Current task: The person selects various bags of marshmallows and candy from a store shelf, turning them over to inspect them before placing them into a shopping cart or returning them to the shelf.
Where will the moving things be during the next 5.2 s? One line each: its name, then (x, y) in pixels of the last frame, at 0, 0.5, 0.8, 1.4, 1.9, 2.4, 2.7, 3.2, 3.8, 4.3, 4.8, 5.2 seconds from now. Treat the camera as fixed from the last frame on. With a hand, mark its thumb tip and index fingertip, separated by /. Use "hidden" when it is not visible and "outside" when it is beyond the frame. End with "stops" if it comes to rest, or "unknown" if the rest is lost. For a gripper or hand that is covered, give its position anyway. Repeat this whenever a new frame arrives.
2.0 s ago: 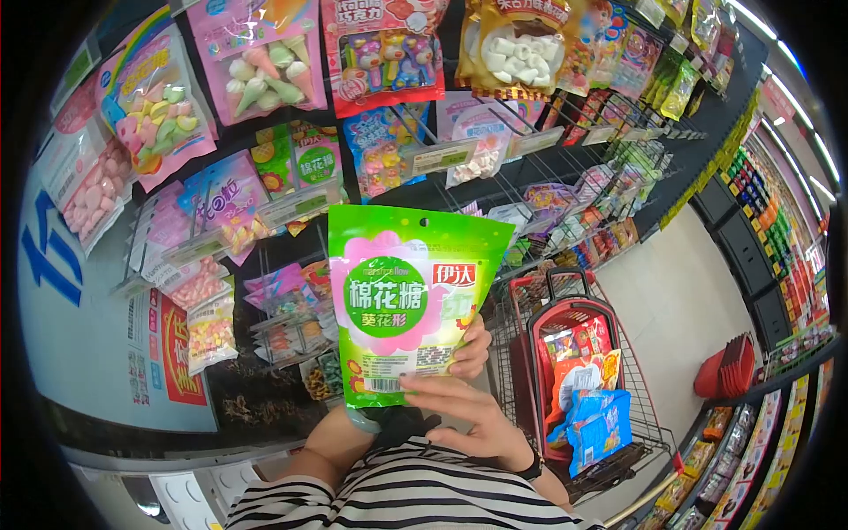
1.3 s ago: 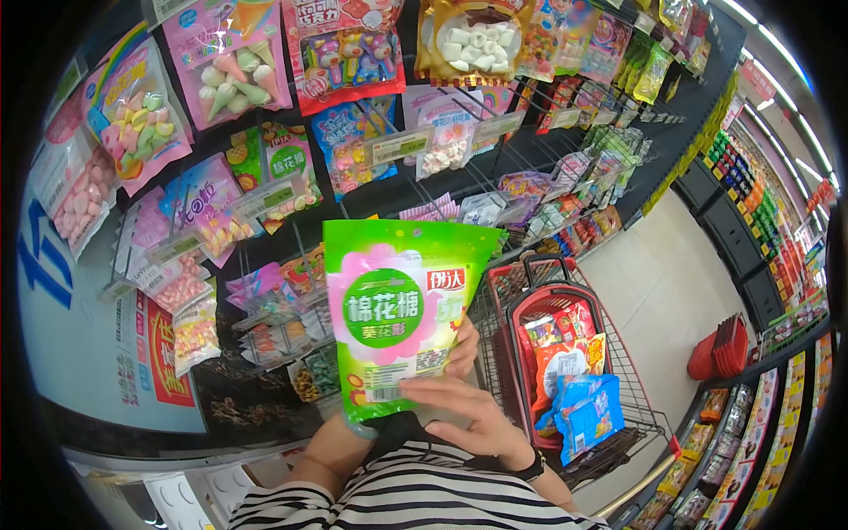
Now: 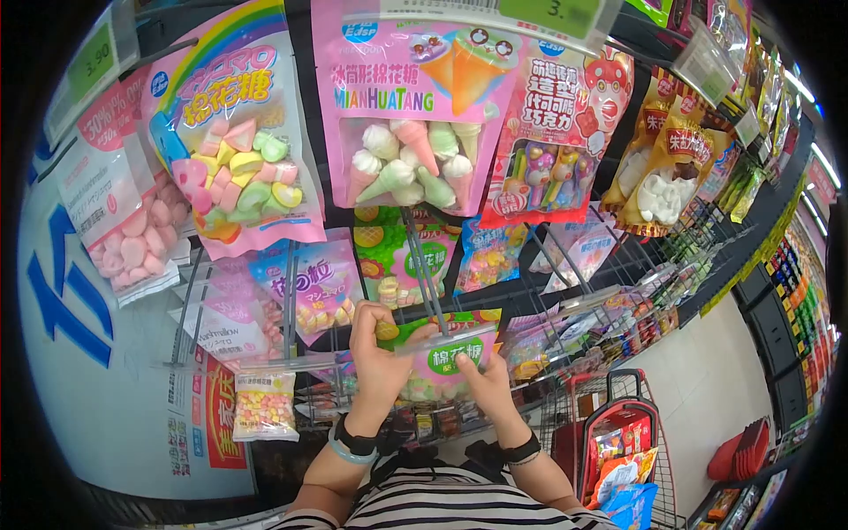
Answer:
green marshmallow bag: (437, 358) (434, 345) (431, 349) (410, 272) stops
blue fruit candy bag: (631, 507) (631, 507) (631, 507) (631, 507) (631, 507) (631, 521) (633, 516) (687, 482) (649, 456) (612, 449) (608, 463) (619, 467)
left hand: (431, 328)/(389, 326) (432, 326)/(398, 309) (422, 322)/(400, 317) (410, 316)/(404, 296) (532, 387)/(536, 379) (608, 500)/(613, 492) (600, 518)/(602, 511) (647, 507)/(653, 490) (631, 455)/(633, 449) (592, 432)/(589, 416) (625, 456)/(653, 475) (630, 466)/(652, 486)
right hand: (459, 357)/(454, 347) (456, 339)/(453, 333) (455, 339)/(453, 332) (437, 274)/(435, 275) (578, 393)/(579, 388) (600, 525)/(625, 522) outside/(628, 523) (679, 526)/(681, 509) (660, 499)/(661, 476) (615, 522)/(628, 488) outside/(607, 511) outside/(620, 518)

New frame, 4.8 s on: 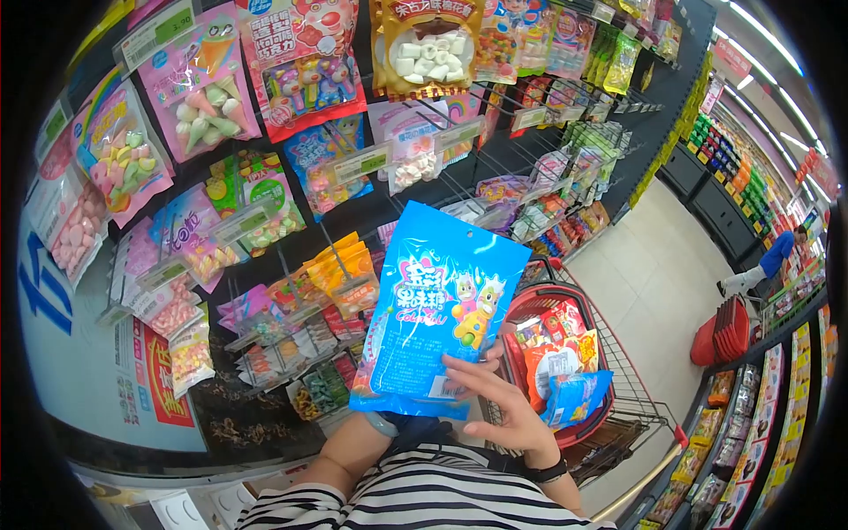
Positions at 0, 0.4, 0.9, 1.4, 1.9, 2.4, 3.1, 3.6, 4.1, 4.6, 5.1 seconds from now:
blue fruit candy bag: (435, 313) (455, 318) (479, 305) (381, 253) (369, 211) (367, 198) (337, 174) (332, 167) stops
blue fruit candy bag: (576, 397) (576, 397) (576, 397) (576, 397) (576, 397) (576, 397) (576, 397) (576, 397) (585, 392) (630, 386) (589, 289)
left hand: (462, 305)/(518, 327) (484, 321)/(532, 346) (444, 303)/(435, 295) (359, 217)/(323, 204) (349, 186)/(323, 170) (344, 169)/(325, 161) (340, 201)/(327, 178) (474, 273)/(478, 268) (548, 390)/(549, 377) (557, 376)/(556, 369) (555, 307)/(568, 295)
right hand: (463, 430)/(454, 372) (481, 438)/(474, 380) (507, 345)/(507, 313) (419, 261)/(412, 253) (399, 220)/(393, 217) (395, 205)/(389, 203) (366, 171)/(362, 175) (507, 307)/(510, 305) (537, 397)/(577, 387) (635, 398)/(644, 394) (627, 361)/(627, 338)

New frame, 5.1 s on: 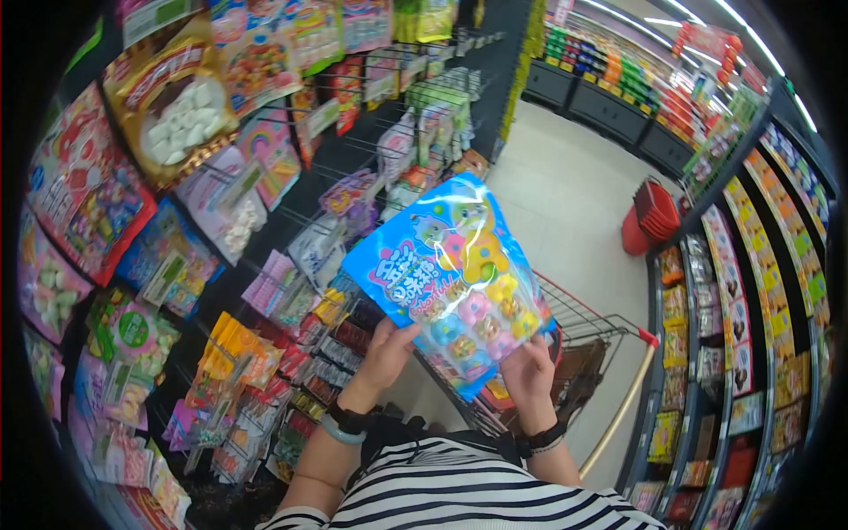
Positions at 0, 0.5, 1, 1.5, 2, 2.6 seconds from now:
blue fruit candy bag: (448, 284) (303, 258) (265, 284) (272, 288) (239, 301) (205, 386)
left hand: (411, 325)/(424, 301) (296, 293)/(303, 278) (262, 292)/(305, 283) (275, 311)/(285, 290) (219, 292)/(213, 284) (183, 371)/(182, 368)
right hand: (529, 340)/(522, 310) (362, 363)/(361, 314) (272, 391)/(254, 341) (276, 324)/(288, 281) (286, 300)/(284, 285) (213, 332)/(215, 318)

